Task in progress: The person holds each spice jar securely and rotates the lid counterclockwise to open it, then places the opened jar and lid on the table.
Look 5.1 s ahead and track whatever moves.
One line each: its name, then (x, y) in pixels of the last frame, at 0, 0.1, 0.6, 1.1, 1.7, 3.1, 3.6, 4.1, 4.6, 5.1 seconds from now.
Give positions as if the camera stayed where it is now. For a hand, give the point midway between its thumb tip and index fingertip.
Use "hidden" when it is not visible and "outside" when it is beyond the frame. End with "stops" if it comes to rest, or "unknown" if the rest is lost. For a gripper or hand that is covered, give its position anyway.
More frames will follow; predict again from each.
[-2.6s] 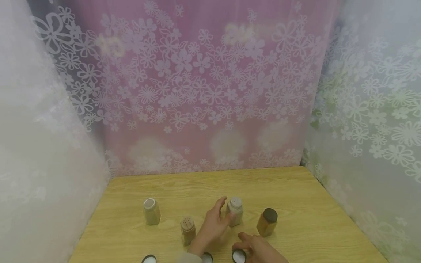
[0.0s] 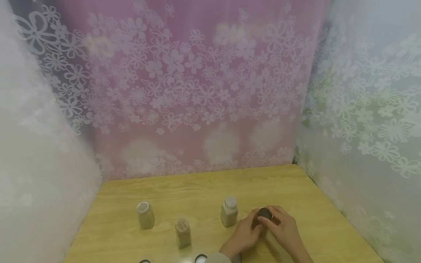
right hand: (265, 211) (267, 212) (269, 215) (271, 213) (274, 212) (272, 213) stops

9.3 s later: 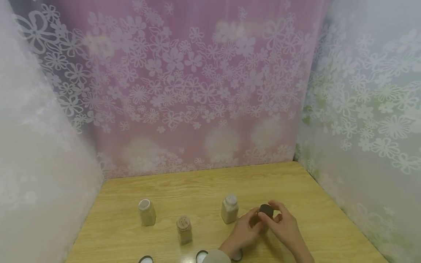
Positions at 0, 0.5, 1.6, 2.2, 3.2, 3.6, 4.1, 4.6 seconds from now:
black jar lid: (266, 210) (266, 210) (268, 210) (272, 212) (282, 231) (280, 245) (277, 248) (279, 251)
right hand: (268, 208) (267, 206) (267, 207) (270, 207) (278, 228) (278, 244) (275, 245) (278, 251)

